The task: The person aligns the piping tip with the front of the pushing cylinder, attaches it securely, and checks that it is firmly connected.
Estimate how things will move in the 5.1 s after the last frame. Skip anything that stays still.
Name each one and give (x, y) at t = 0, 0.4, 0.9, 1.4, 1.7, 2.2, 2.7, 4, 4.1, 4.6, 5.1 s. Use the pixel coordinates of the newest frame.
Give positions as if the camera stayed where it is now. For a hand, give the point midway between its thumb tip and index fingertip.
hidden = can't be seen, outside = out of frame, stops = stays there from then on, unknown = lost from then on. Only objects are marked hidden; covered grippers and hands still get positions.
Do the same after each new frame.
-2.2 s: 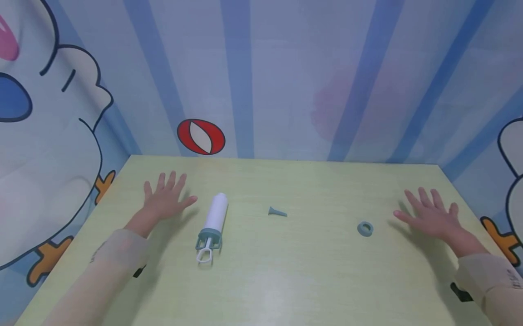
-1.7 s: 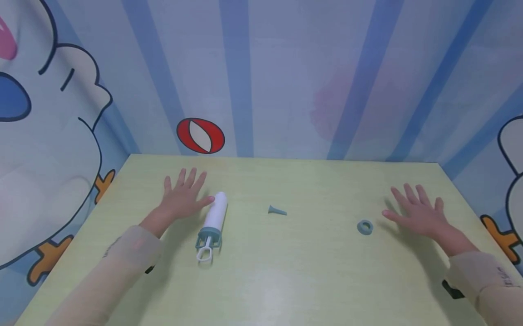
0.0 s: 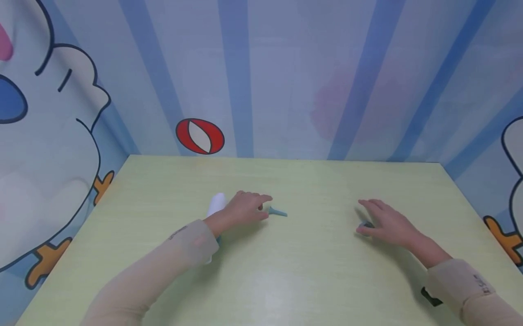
narrow teal piping tip: (277, 212) (277, 212) (276, 212) (276, 208) (273, 207) (274, 204) (283, 206) (293, 211) (293, 211) (302, 211) (304, 212)
teal coupler ring: (366, 227) (366, 227) (366, 226) (366, 226) (364, 225) (353, 214) (337, 208) (303, 211) (302, 211) (297, 212) (296, 212)
left hand: (268, 203) (270, 206) (267, 209) (265, 205) (265, 202) (267, 200) (274, 203) (287, 209) stops
right hand: (350, 210) (349, 217) (350, 222) (352, 222) (351, 221) (342, 211) (328, 205) (297, 208) (296, 209) (291, 209) (290, 209)

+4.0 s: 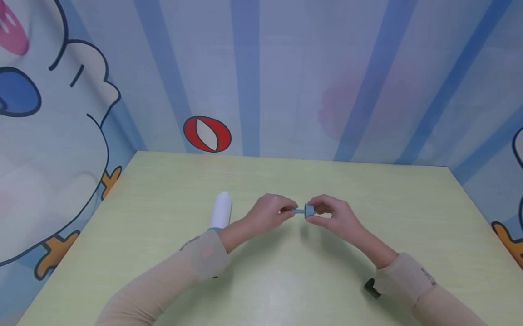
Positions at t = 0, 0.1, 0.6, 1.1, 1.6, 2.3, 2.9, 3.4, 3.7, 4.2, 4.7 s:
white piping cylinder with plunger: (219, 222) (219, 222) (219, 222) (219, 222) (219, 222) (219, 222) (219, 222) (219, 222) (219, 222) (221, 222) (231, 219)
narrow teal piping tip: (299, 211) (299, 211) (308, 211) (310, 212) (310, 213) (311, 213) (314, 210) (315, 211) (315, 211) (315, 211) (313, 207)
left hand: (293, 208) (294, 208) (296, 209) (296, 211) (295, 212) (285, 209) (259, 205) (242, 197) (235, 197) (232, 199) (241, 198)

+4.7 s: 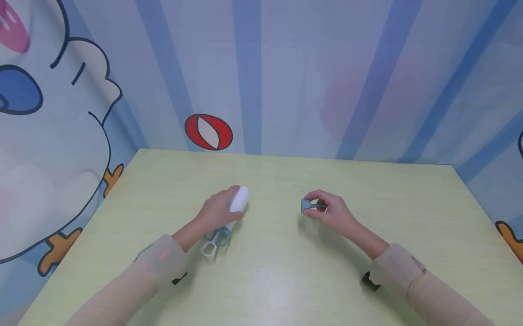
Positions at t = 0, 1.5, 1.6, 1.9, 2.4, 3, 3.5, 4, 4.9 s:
white piping cylinder with plunger: (229, 219) (249, 234) stops
narrow teal piping tip: (315, 206) (301, 216) (299, 217) (297, 219) (296, 222) (299, 225) (300, 224) (299, 222) (296, 220)
teal coupler ring: (306, 206) (292, 218) (290, 219) (288, 222) stops
left hand: (242, 196) (269, 221) stops
right hand: (300, 203) (286, 215) (285, 216) (283, 219) stops

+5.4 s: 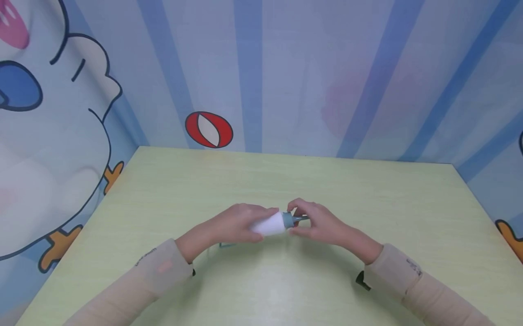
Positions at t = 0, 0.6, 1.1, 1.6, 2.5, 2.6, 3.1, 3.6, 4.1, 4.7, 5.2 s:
white piping cylinder with plunger: (249, 231) (249, 231) (250, 231) (249, 232) (252, 236) (253, 236) (253, 240) (250, 225) (241, 204) (233, 187) (231, 184)
narrow teal piping tip: (299, 218) (300, 220) (300, 220) (300, 222) (300, 228) (302, 230) (302, 237) (299, 225) (283, 205) (272, 189) (268, 186)
teal coupler ring: (288, 220) (288, 222) (289, 222) (289, 223) (291, 229) (292, 230) (292, 237) (289, 225) (275, 204) (265, 189) (261, 186)
left hand: (271, 220) (270, 221) (271, 221) (270, 222) (271, 227) (272, 227) (274, 233) (265, 221) (255, 202) (248, 187) (245, 183)
right hand: (285, 218) (285, 215) (285, 219) (284, 219) (287, 227) (288, 228) (288, 234) (285, 222) (273, 203) (263, 189) (260, 186)

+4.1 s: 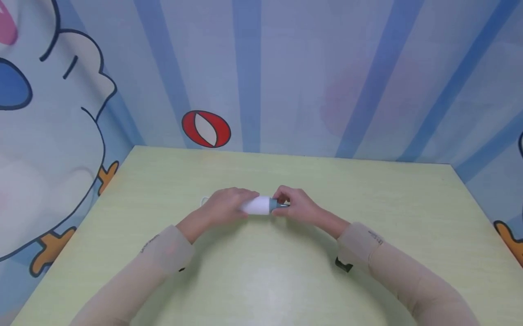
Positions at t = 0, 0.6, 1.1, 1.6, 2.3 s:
white piping cylinder with plunger: (239, 205) (231, 188) (228, 185) stops
narrow teal piping tip: (282, 206) (271, 190) stops
teal coupler ring: (274, 205) (264, 190) (259, 187) stops
left hand: (253, 203) (246, 187) (243, 183) stops
right hand: (271, 204) (262, 189) (259, 186) (258, 186) (269, 186)

